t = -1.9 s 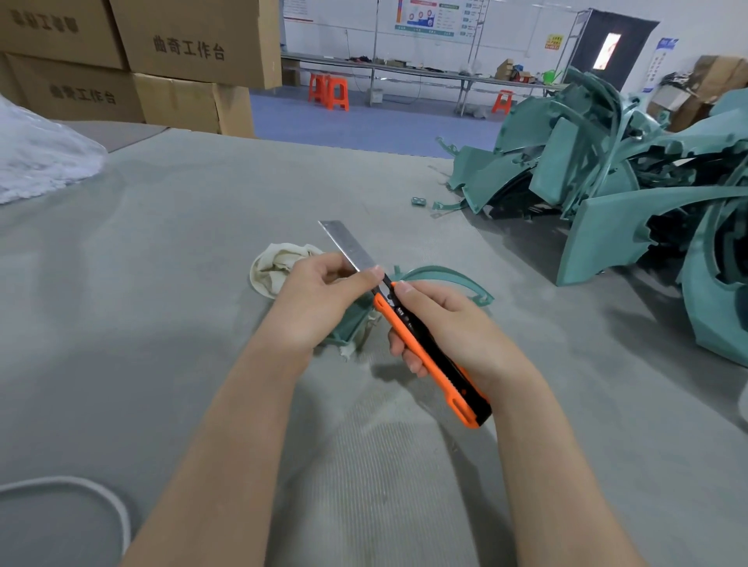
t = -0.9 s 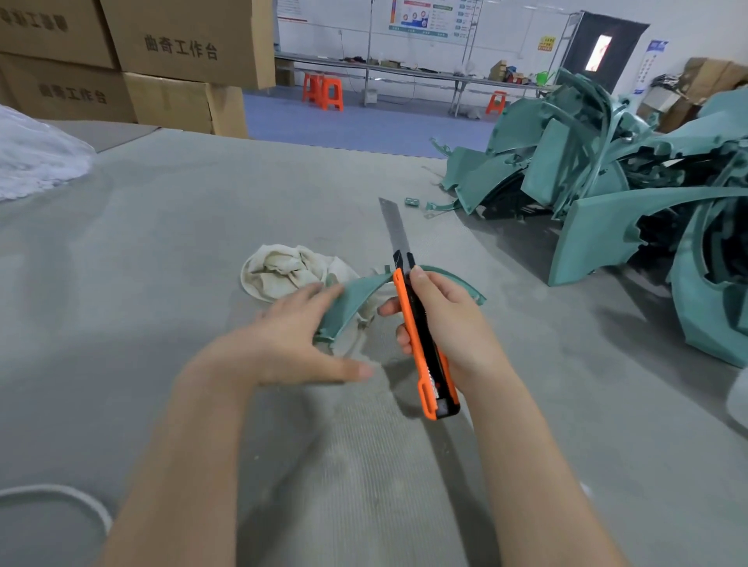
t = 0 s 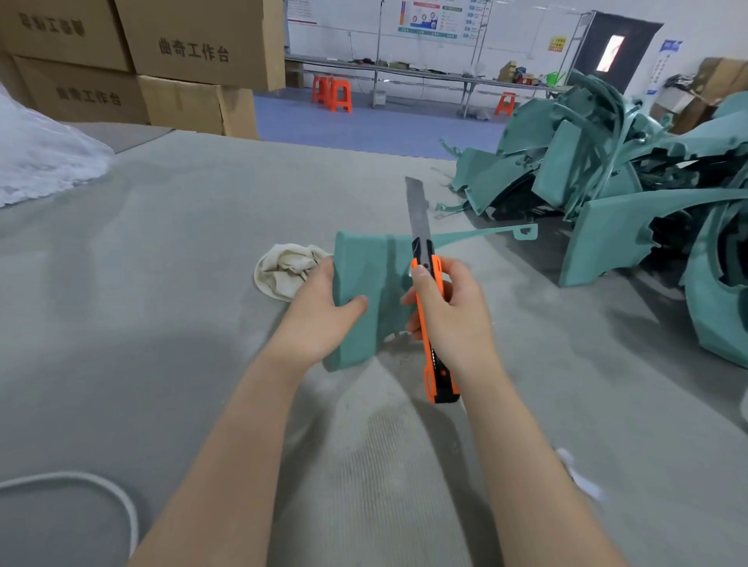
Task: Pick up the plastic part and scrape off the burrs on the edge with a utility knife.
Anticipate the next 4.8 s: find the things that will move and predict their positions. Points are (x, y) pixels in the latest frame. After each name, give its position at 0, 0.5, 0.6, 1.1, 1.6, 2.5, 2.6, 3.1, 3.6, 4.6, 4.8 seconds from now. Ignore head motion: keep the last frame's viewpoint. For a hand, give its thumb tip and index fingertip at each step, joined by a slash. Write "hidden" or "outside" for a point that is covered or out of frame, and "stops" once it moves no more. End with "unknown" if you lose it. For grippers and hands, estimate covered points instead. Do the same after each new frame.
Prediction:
orange and black utility knife: (431, 295) (469, 256) (453, 283) (470, 295) (474, 291) (463, 267) (462, 266) (459, 269) (448, 280) (411, 297) (462, 284)
teal plastic part with curved arm: (376, 286) (386, 266) (379, 288) (387, 293) (390, 293) (377, 226) (381, 228) (378, 219) (377, 225) (381, 223) (384, 225)
left hand: (363, 292)/(363, 262) (353, 246)/(351, 245) (365, 264)/(363, 258) (239, 267)/(243, 265) (337, 245)/(352, 251) (357, 253)/(368, 231) (361, 257)/(375, 230) (344, 263)/(364, 220) (339, 271)/(367, 223) stops
right hand: (417, 264)/(416, 268) (432, 249)/(446, 239) (417, 266)/(429, 260) (441, 271)/(460, 290) (451, 270)/(458, 282) (464, 239)/(447, 259) (462, 237)/(443, 260) (465, 235)/(444, 266) (450, 241)/(433, 278) (403, 260)/(398, 296) (461, 242)/(442, 280)

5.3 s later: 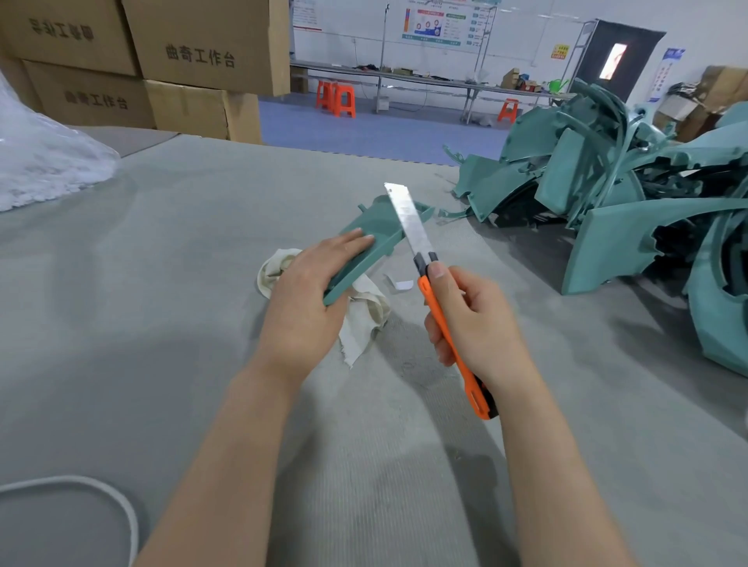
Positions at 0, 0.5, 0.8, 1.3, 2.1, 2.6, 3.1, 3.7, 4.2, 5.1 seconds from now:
orange and black utility knife: (441, 304) (504, 281) (513, 283) (463, 298) (440, 316) (407, 337) (432, 311) (436, 320) (376, 331) (405, 330)
teal plastic part with curved arm: (379, 236) (418, 258) (412, 261) (345, 255) (337, 257) (328, 249) (333, 252) (333, 248) (322, 239) (332, 242)
left hand: (337, 282)/(367, 233) (373, 311)/(414, 262) (315, 244)/(330, 257) (332, 254)/(340, 248) (322, 253)/(330, 251) (315, 249)/(325, 245) (316, 249)/(323, 240) (319, 246)/(334, 237) (305, 241)/(324, 230) (316, 242)/(335, 235)
right hand: (432, 261)/(423, 303) (482, 244)/(483, 260) (481, 257)/(487, 262) (468, 252)/(446, 297) (422, 272)/(438, 327) (384, 302)/(407, 346) (418, 274)/(411, 298) (425, 273)/(423, 311) (363, 310)/(381, 350) (392, 288)/(398, 331)

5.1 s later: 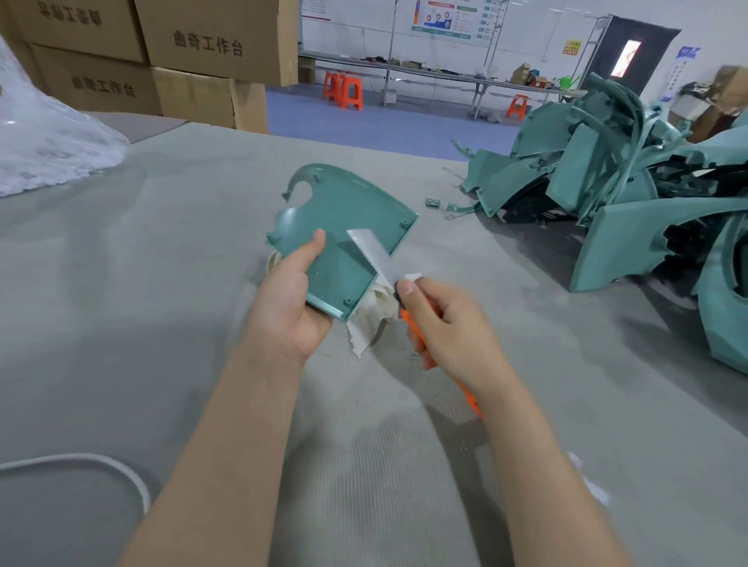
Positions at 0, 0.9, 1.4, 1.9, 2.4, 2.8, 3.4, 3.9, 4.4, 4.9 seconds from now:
orange and black utility knife: (413, 321) (412, 320) (442, 315) (448, 314) (396, 342) (438, 303) (474, 290) (447, 287) (496, 301) (503, 292)
teal plastic part with curved arm: (341, 231) (335, 232) (333, 231) (345, 225) (325, 219) (356, 207) (370, 227) (339, 210) (393, 214) (389, 233)
left hand: (326, 231)/(344, 225) (318, 229)/(336, 221) (321, 229)/(334, 223) (327, 226)/(340, 214) (309, 223)/(326, 212) (349, 220)/(375, 214) (384, 233)/(400, 230) (343, 220)/(362, 208) (474, 289)/(485, 278) (376, 225)/(392, 226)
right hand: (401, 280)/(405, 322) (399, 283)/(406, 325) (428, 268)/(421, 306) (439, 266)/(431, 305) (373, 311)/(387, 349) (403, 271)/(412, 272) (442, 264)/(447, 261) (453, 239)/(438, 289) (474, 262)/(480, 258) (473, 267)/(477, 260)

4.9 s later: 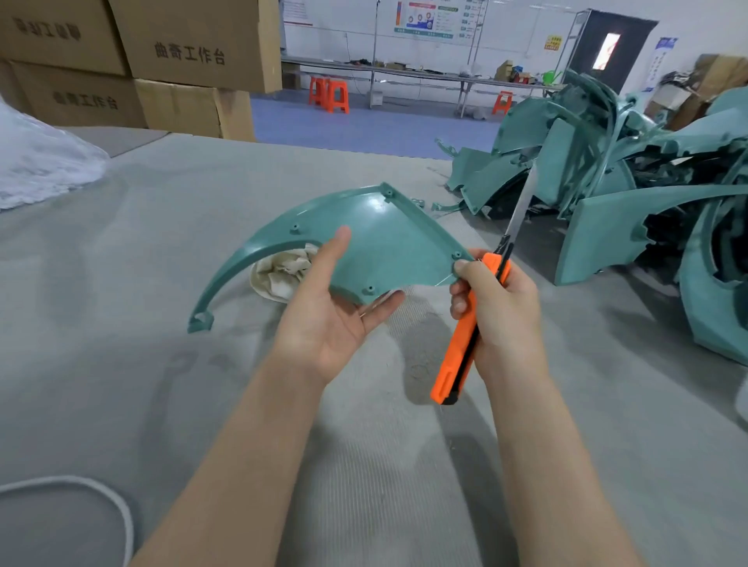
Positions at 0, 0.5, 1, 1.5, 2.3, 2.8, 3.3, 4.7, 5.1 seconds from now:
orange and black utility knife: (484, 290) (469, 290) (472, 290) (518, 260) (469, 291) (447, 314) (426, 322) (378, 344) (377, 337)
teal plastic part with curved arm: (367, 237) (348, 247) (419, 192) (398, 248) (363, 254) (346, 272) (329, 276) (321, 276) (319, 274)
left hand: (351, 230)/(370, 229) (350, 242)/(359, 231) (363, 205)/(402, 194) (391, 240)/(418, 256) (319, 245)/(332, 247) (308, 260)/(311, 259) (290, 273)/(293, 263) (283, 270)/(289, 266) (280, 268)/(290, 267)
right hand: (454, 267)/(457, 260) (483, 227)/(457, 259) (467, 229)/(458, 230) (481, 228)/(487, 217) (476, 239)/(453, 259) (432, 260)/(422, 287) (416, 263)/(402, 297) (354, 282)/(352, 328) (356, 275)/(342, 318)

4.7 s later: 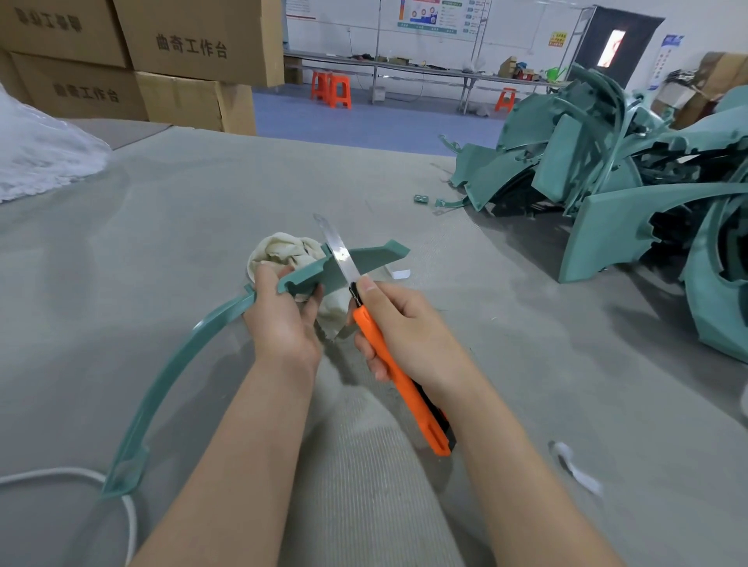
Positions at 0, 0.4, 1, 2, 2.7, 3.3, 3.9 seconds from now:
orange and black utility knife: (383, 339) (382, 332) (430, 323) (386, 335) (384, 315) (362, 299) (388, 303)
left hand: (287, 264)/(293, 260) (284, 262)/(294, 260) (286, 259)/(288, 257) (279, 261)/(289, 257) (270, 258)/(283, 255) (273, 260)/(279, 258) (278, 260)/(280, 257)
right hand: (359, 276)/(357, 323) (362, 270)/(347, 313) (422, 262)/(406, 298) (364, 270)/(347, 317) (377, 261)/(361, 283) (350, 274)/(349, 298) (369, 273)/(375, 306)

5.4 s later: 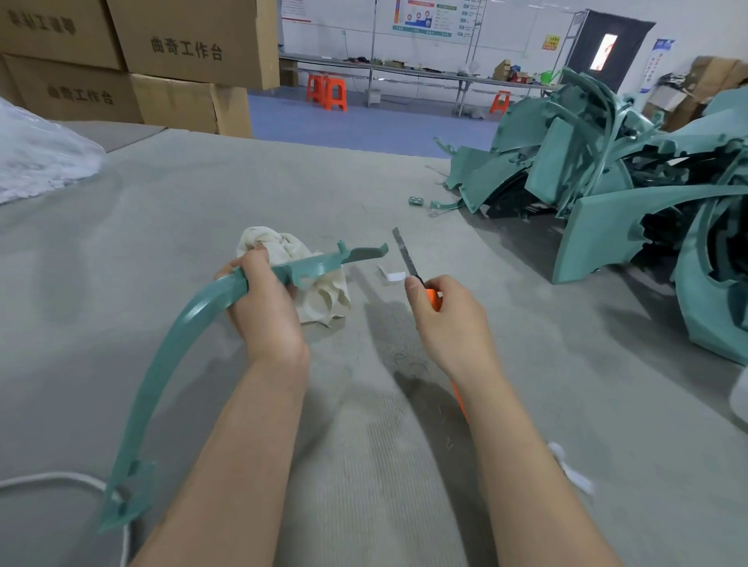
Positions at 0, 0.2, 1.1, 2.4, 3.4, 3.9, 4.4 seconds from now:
orange and black utility knife: (437, 313) (436, 310) (423, 293) (432, 333) (396, 342) (431, 300) (394, 296)
right hand: (409, 275)/(416, 296) (404, 273)/(405, 277) (415, 256)/(397, 266) (425, 262)/(401, 295) (375, 264)/(357, 310) (414, 256)/(411, 276) (388, 258)/(373, 284)

